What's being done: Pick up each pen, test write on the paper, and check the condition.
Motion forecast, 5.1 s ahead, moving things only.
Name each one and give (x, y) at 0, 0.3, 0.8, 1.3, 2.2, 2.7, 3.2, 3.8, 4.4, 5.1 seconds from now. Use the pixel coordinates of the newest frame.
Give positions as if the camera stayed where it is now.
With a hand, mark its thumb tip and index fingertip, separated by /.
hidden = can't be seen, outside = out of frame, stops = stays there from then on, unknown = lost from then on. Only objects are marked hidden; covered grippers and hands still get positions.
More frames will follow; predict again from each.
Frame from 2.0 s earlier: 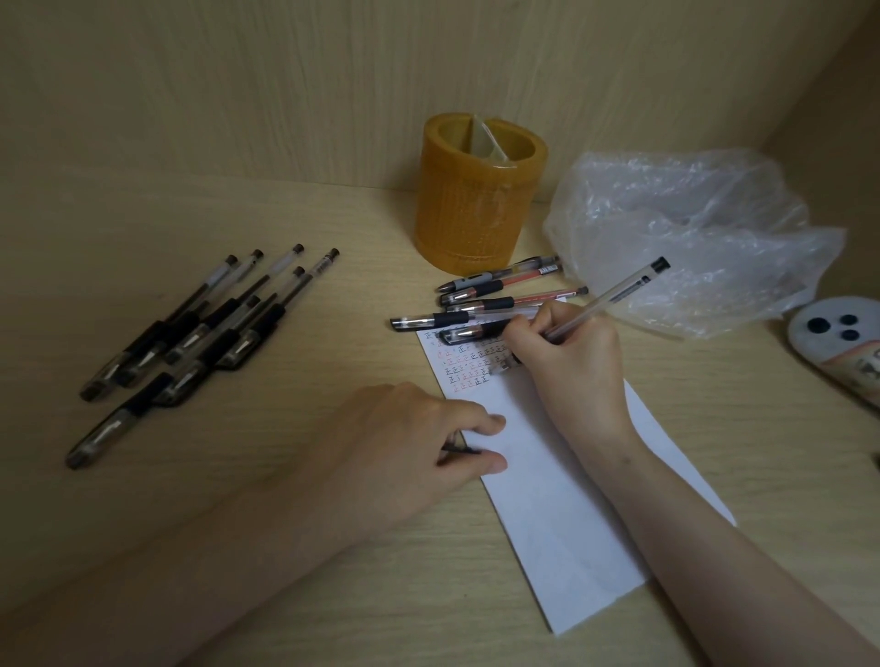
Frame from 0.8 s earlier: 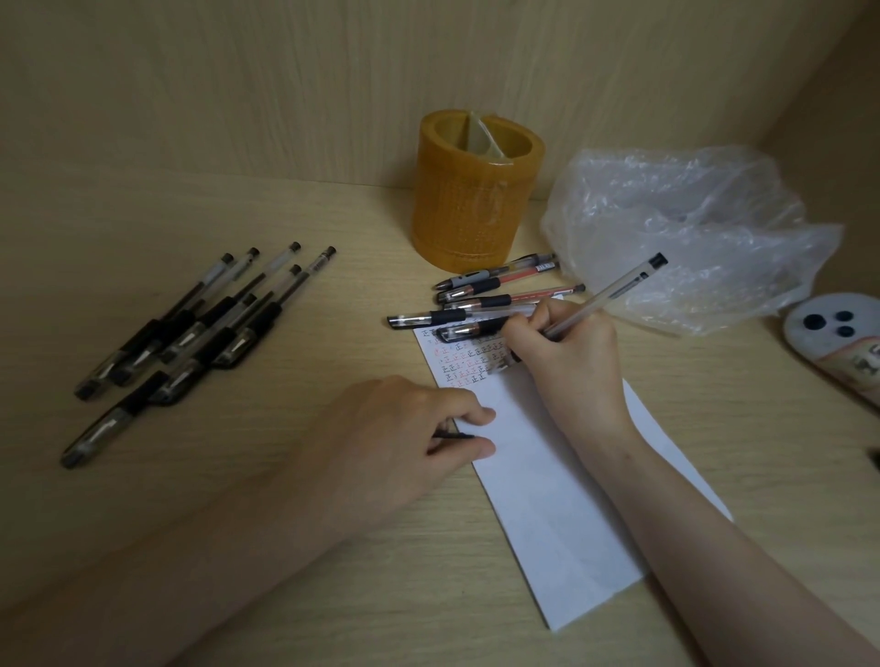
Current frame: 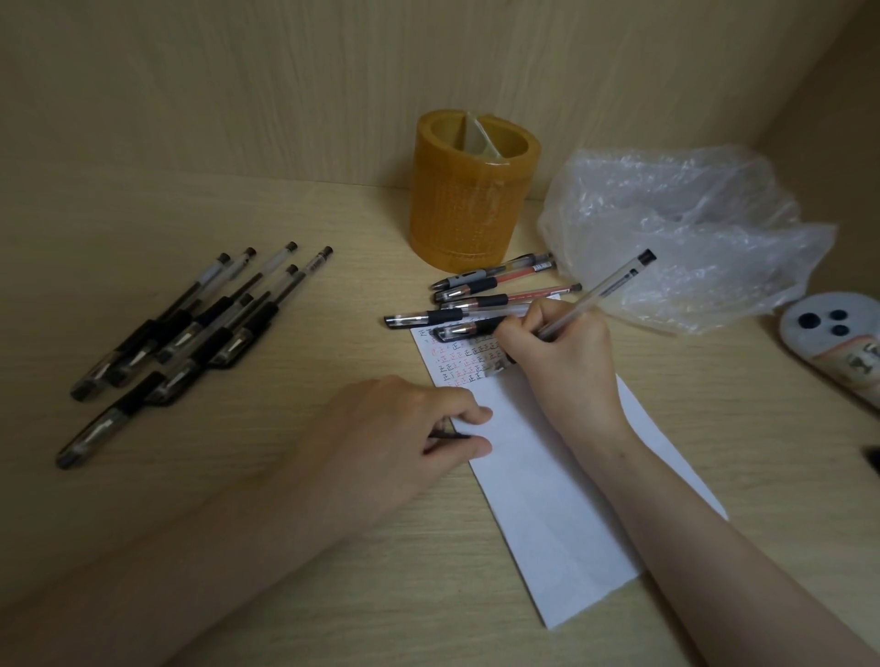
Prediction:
clear gel pen with black grip: (568, 315) (599, 310) (574, 312) (540, 327) (564, 260) (717, 152) hidden hidden hidden hidden
black gel pen with clear barrel: (272, 305) (272, 305) (272, 305) (272, 305) (272, 305) (272, 305) (272, 305) (302, 308) (465, 319) (486, 316)
left hand: (502, 443)/(506, 406) (503, 446)/(504, 407) (467, 381)/(476, 297) (460, 361)/(471, 329) (491, 365)/(492, 315) (514, 439)/(531, 425) (457, 371)/(479, 368) (300, 328)/(332, 281) (433, 348)/(447, 334) (459, 342)/(459, 359)
right hand: (504, 325)/(531, 354) (522, 293)/(543, 332) (524, 273)/(524, 320) (475, 319)/(502, 332) (552, 261)/(529, 266) (747, 173)/(703, 147) (618, 234)/(571, 215) (498, 328)/(458, 328) (467, 302)/(453, 301) (490, 282)/(485, 301)

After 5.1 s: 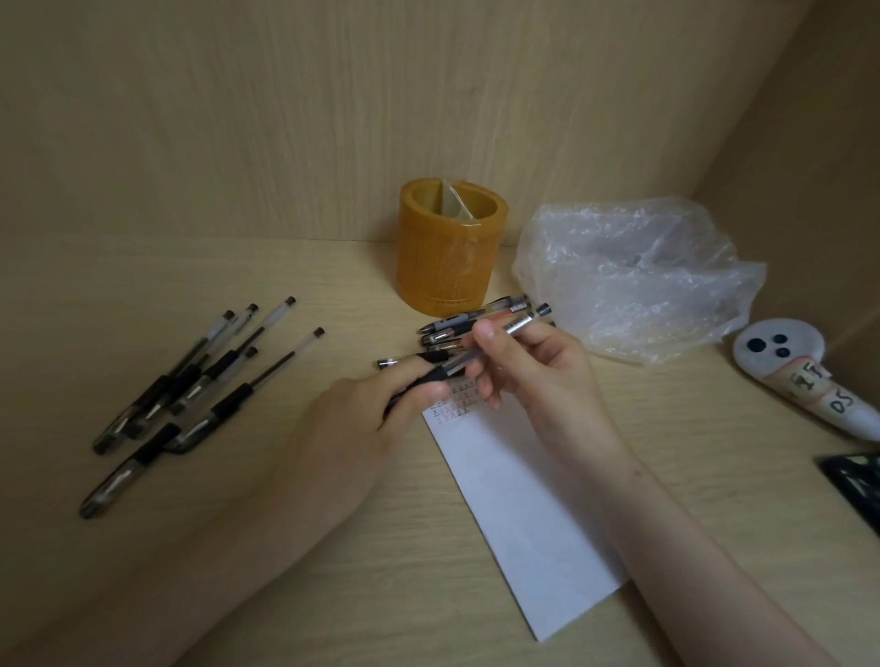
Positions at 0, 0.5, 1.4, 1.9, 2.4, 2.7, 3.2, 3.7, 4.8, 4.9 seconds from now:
black gel pen with clear barrel: (465, 359) (551, 345) (545, 357) (544, 357) (544, 358) (545, 358) (546, 358) (545, 358) (572, 351) (560, 355)
left hand: (445, 381)/(446, 396) (484, 460)/(494, 424) (486, 472)/(494, 439) stops
right hand: (469, 328)/(465, 344) (517, 304)/(492, 341) (490, 362)/(509, 389) (488, 359)/(506, 388) (489, 363)/(505, 389) (490, 363)/(507, 388) (490, 362)/(507, 388) (487, 366)/(510, 391) (511, 347)/(529, 378) (505, 354)/(514, 382)

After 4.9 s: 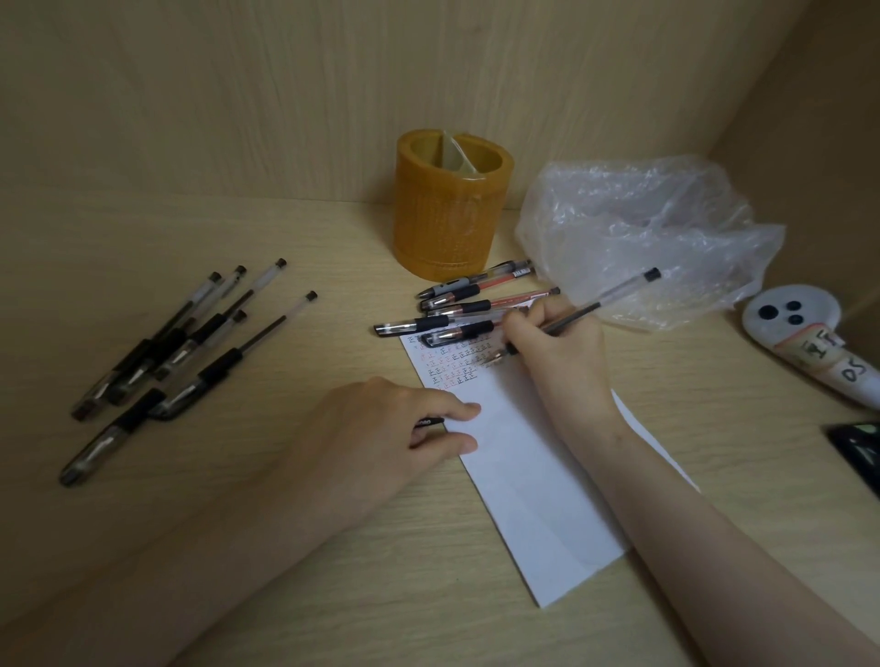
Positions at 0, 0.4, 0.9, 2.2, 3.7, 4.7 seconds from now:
black gel pen with clear barrel: (568, 319) (555, 305) (518, 315) (460, 278) (437, 307) (437, 307)
black gel pen with clear barrel: (238, 353) (238, 353) (238, 353) (238, 353) (309, 333) (458, 326)
left hand: (488, 439)/(493, 403) (438, 365)/(446, 318) (447, 385)/(455, 313) (414, 305)/(415, 323) (377, 305)/(374, 299) (439, 349)/(453, 362)
right hand: (508, 320)/(518, 349) (510, 274)/(491, 298) (468, 312)/(486, 326) (488, 273)/(446, 332) (491, 279)/(462, 327) (511, 272)/(486, 288)

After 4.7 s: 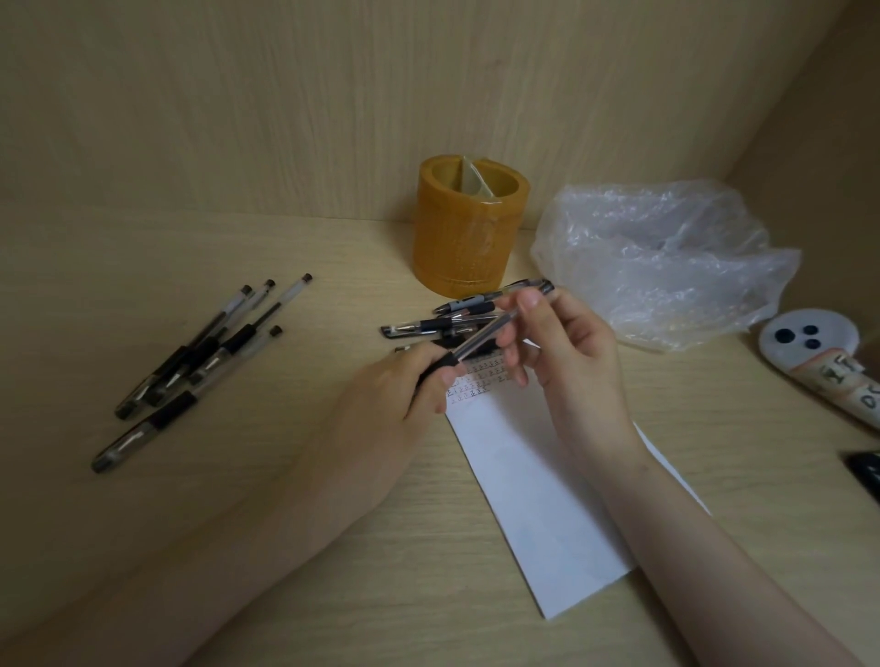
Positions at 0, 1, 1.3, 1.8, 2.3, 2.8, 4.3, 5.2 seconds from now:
black gel pen with clear barrel: (473, 342) (563, 317) (570, 336) (569, 340) (568, 339) (568, 338) (568, 341) (586, 336)
left hand: (454, 364)/(468, 376) (505, 445)/(516, 406) (511, 460)/(521, 410) (512, 461)/(520, 413) (507, 459)/(515, 409) stops
right hand: (525, 292)/(501, 306) (552, 301)/(506, 293) (490, 316)/(529, 361) (513, 340)/(530, 369) (512, 338)/(528, 371) (513, 340)/(527, 366) (512, 345)/(524, 370) (526, 329)/(549, 355)

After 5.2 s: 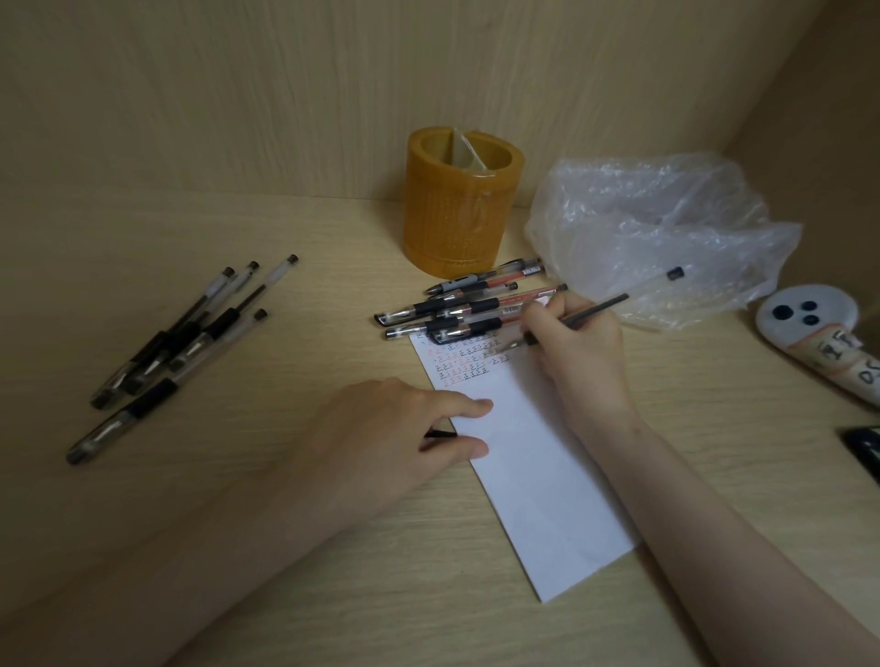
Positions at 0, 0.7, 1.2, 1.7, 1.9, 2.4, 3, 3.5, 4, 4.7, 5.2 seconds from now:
black gel pen with clear barrel: (583, 314) (555, 312) (554, 313) (515, 308) (501, 314) (459, 269) (456, 289) (440, 268) stops
clear gel pen with black grip and barcode: (169, 385) (169, 385) (169, 385) (169, 385) (169, 385) (169, 385) (169, 385) (169, 385) (167, 386) (349, 429) (461, 371)
left hand: (500, 440)/(509, 392) (467, 380)/(457, 291) (475, 374)/(457, 280) (457, 353)/(457, 379) (454, 352)/(443, 386) (430, 300)/(432, 322) (415, 296)/(402, 262) (269, 311)/(290, 300) (271, 322)/(292, 298) (350, 325)/(372, 306) (403, 292)/(394, 261)
right hand: (521, 309)/(545, 334) (496, 303)/(533, 334) (502, 298)/(540, 327) (469, 328)/(461, 322) (475, 332)/(459, 325) (498, 280)/(466, 334) (515, 268)/(487, 320) (526, 272)/(498, 320) (523, 274)/(496, 322) (506, 284)/(484, 334) (423, 357)/(440, 392)

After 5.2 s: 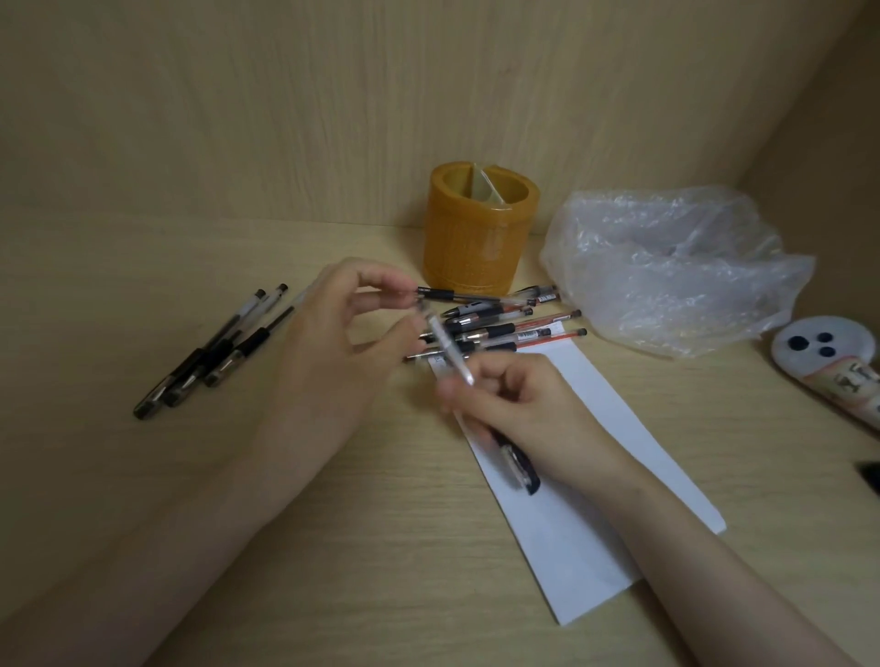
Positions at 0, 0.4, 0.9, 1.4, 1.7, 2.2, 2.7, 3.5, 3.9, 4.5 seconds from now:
clear gel pen with black grip and barcode: (477, 395) (523, 354) (530, 357) (527, 359) (534, 359) (532, 364) (542, 358) (586, 338) stops
left hand: (424, 318)/(417, 290) (493, 385)/(507, 370) (501, 377)/(501, 414) (491, 389)/(516, 405) (490, 375)/(511, 413) (493, 389)/(514, 422) (506, 387)/(525, 410) (521, 469)/(527, 424) (519, 469)/(522, 425) (519, 470)/(521, 428)
right hand: (442, 379)/(457, 413) (470, 356)/(492, 370) (476, 343)/(517, 372) (481, 360)/(504, 373) (479, 353)/(514, 372) (482, 363)/(510, 379) (486, 353)/(520, 373) (528, 333)/(552, 368) (530, 341)/(551, 369) (531, 341)/(551, 370)

